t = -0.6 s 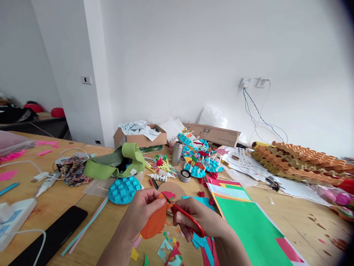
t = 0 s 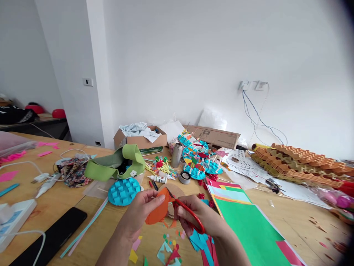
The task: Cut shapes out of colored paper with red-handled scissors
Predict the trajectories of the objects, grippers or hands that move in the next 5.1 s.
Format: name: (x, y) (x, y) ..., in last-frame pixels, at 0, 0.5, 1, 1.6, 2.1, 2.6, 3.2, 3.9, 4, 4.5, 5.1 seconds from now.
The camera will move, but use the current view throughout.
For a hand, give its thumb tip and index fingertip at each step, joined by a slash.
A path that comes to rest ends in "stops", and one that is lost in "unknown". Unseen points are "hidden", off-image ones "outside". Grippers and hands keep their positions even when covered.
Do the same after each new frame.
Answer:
orange paper piece: (159, 208) (162, 189) (152, 187) (146, 191) (144, 188) (144, 178) (150, 180) (151, 179) (151, 180) (154, 178) (155, 178)
red-handled scissors: (184, 209) (185, 200) (172, 204) (167, 207) (166, 207) (165, 209) (170, 213) stops
left hand: (167, 195)/(166, 200) (164, 194)/(164, 193) (164, 186)/(164, 196) (159, 185)/(160, 201) (158, 186)/(154, 192) (153, 183)/(150, 182) (157, 188)/(157, 189) (158, 188)/(156, 193) stops
right hand: (176, 207)/(176, 220) (177, 192)/(174, 208) (164, 194)/(160, 207) (157, 198)/(155, 212) (157, 199)/(156, 213) (158, 203)/(155, 219) (163, 211)/(162, 225) (163, 207)/(162, 223) (163, 207)/(162, 223) (163, 211)/(162, 224) (162, 211)/(162, 224)

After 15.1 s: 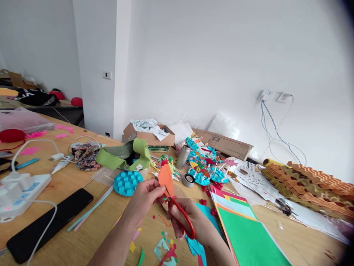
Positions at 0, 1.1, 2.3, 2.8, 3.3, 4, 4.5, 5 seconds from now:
orange paper piece: (166, 179) (161, 183) stops
left hand: (168, 186)/(165, 191) (168, 189)/(165, 184) stops

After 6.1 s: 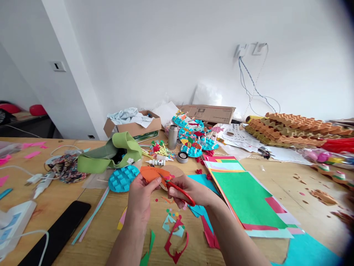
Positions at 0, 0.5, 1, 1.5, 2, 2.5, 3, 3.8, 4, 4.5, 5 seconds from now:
left hand: (163, 177)/(156, 173) (163, 177)/(157, 172) (163, 176)/(157, 173) (162, 177)/(160, 176) (162, 177)/(158, 179) (162, 177)/(159, 180) (163, 176)/(159, 180) (162, 176)/(160, 176) stops

